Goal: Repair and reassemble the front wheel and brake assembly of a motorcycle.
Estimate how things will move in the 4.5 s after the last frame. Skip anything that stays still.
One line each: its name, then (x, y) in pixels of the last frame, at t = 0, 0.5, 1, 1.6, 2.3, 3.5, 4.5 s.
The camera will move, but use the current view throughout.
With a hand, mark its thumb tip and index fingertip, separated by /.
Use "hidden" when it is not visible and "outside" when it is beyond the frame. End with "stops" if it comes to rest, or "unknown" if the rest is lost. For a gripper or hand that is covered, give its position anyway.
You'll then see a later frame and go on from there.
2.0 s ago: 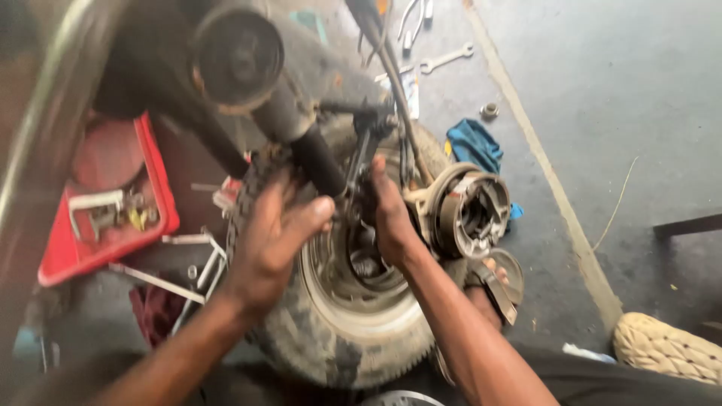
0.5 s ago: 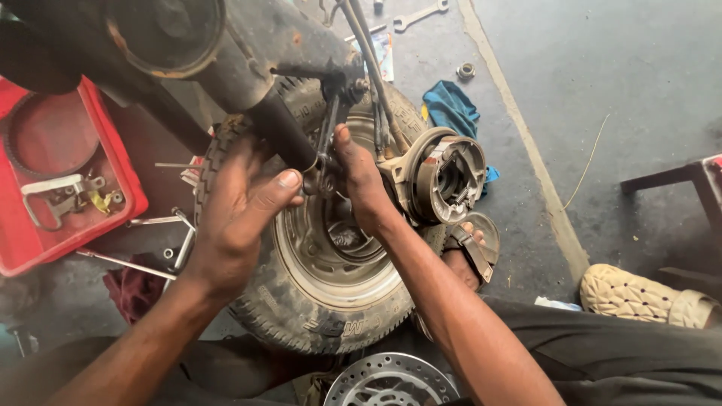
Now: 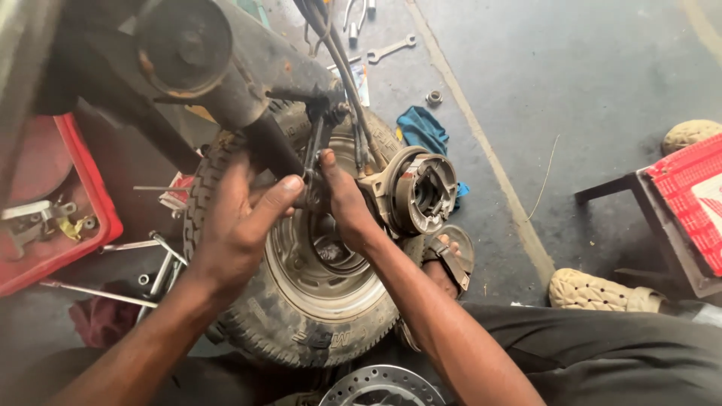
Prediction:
left hand: (295, 183)/(288, 142) (299, 190)/(284, 141) (297, 189)/(277, 138) (303, 204)/(283, 156) (303, 196)/(286, 149) (300, 196)/(277, 141) (299, 196)/(276, 140)
right hand: (329, 152)/(295, 174) (339, 151)/(302, 169) (337, 148)/(303, 170) (341, 167)/(309, 180) (339, 161)/(311, 180) (339, 158)/(307, 175) (336, 158)/(306, 174)

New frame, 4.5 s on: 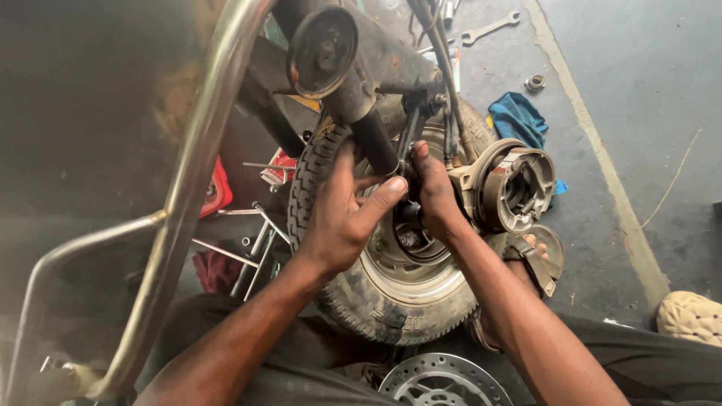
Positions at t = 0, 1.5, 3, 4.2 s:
left hand: (399, 183)/(375, 127) (388, 177)/(374, 127) (387, 176)/(369, 130) (387, 245)/(360, 177)
right hand: (425, 146)/(390, 161) (418, 139)/(385, 155) (418, 142)/(383, 159) (429, 131)/(396, 167)

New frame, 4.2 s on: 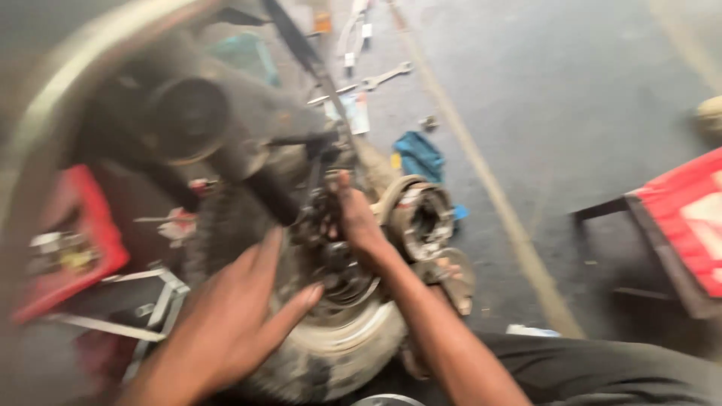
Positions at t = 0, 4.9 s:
blue cloth rag: (419, 156) (452, 175)
right hand: (349, 174)/(322, 208) (457, 158)/(452, 146)

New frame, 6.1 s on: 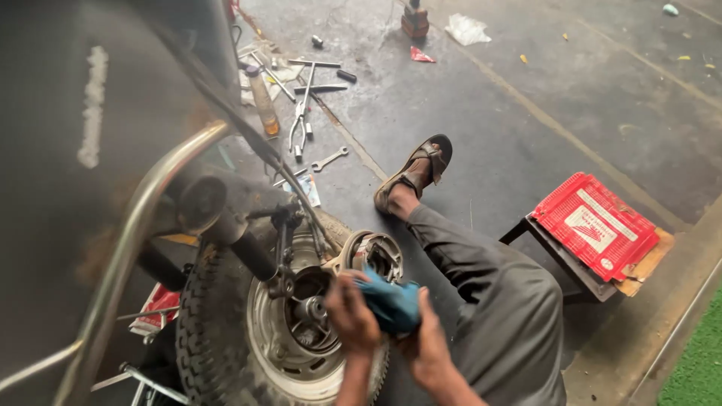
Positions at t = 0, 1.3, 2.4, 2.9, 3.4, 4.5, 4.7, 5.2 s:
blue cloth rag: (389, 302) (413, 293) (432, 303) hidden hidden (423, 335) stops
grease pouch with spout: (305, 189) (305, 189) (305, 189) (305, 189) (326, 180) (422, 323) (417, 322) (417, 313)
small white screw cap: hidden (311, 201) (311, 201) (311, 201) (320, 161) hidden hidden hidden
left hand: (341, 279)/(364, 285) (416, 285)/(407, 292) (410, 294)/(412, 308) unknown
right hand: (422, 295)/(394, 299) (434, 293)/(405, 298) (462, 209)/(442, 233) (345, 196)/(334, 187) (331, 177)/(330, 176) (408, 276)/(420, 273) (414, 282)/(422, 277) (413, 281)/(416, 281)

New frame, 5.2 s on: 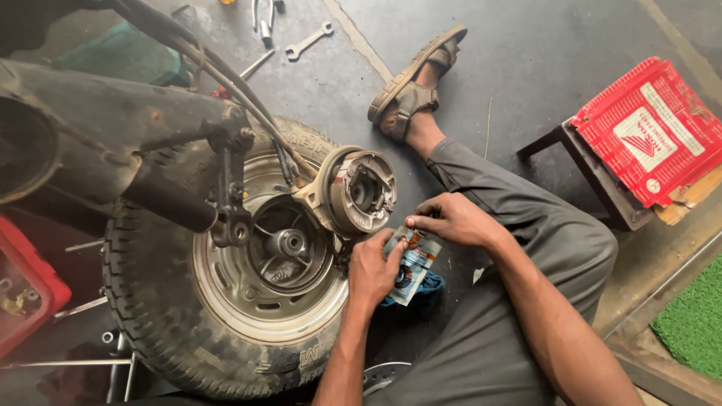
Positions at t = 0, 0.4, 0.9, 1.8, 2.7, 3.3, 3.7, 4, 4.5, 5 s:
grease pouch with spout: (411, 265) (412, 265) (412, 266) (405, 257) (400, 249) (378, 245) (367, 243) (362, 242) (359, 235) (387, 227)
left hand: (403, 241)/(400, 235) (406, 241)/(402, 235) (404, 240)/(403, 238) (400, 243)/(395, 240) (391, 232)/(387, 228) (378, 233)/(375, 222) (365, 227)/(364, 219) (361, 224)/(360, 216) (359, 220)/(359, 213) (384, 233)/(384, 223)
right hand: (410, 225)/(414, 222) (414, 226)/(434, 229) (421, 228)/(412, 219) (418, 228)/(415, 221) (424, 217)/(424, 203) (416, 208)/(419, 214) (422, 218)/(422, 209) (429, 204)/(429, 204) (410, 217)/(407, 204) (396, 222)/(392, 215)

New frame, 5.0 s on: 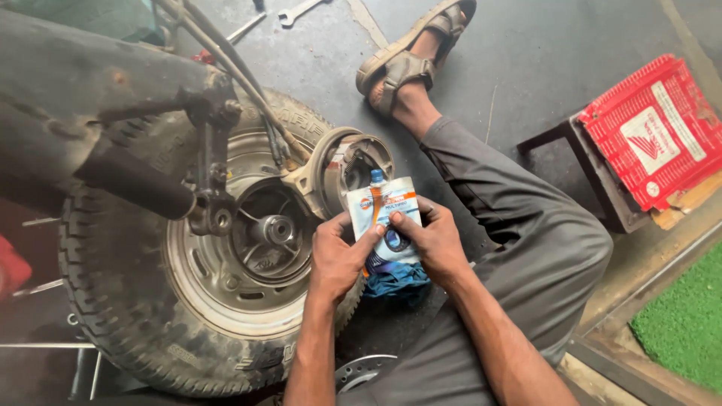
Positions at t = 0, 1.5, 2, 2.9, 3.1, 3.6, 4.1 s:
grease pouch with spout: (385, 223) (380, 236) (379, 236) (381, 239) (378, 240) (375, 240) (405, 256)
left hand: (381, 228)/(381, 217) (372, 225)/(372, 217) (371, 224)/(371, 217) (374, 230)/(370, 226) (376, 231)/(374, 222) (371, 230)/(368, 224) (400, 251)/(399, 239)
right hand: (393, 216)/(388, 208) (385, 223)/(383, 221) (383, 223)/(380, 219) (434, 185)/(379, 190) (442, 183)/(381, 198) (420, 201)/(386, 196) (451, 166)/(424, 177)

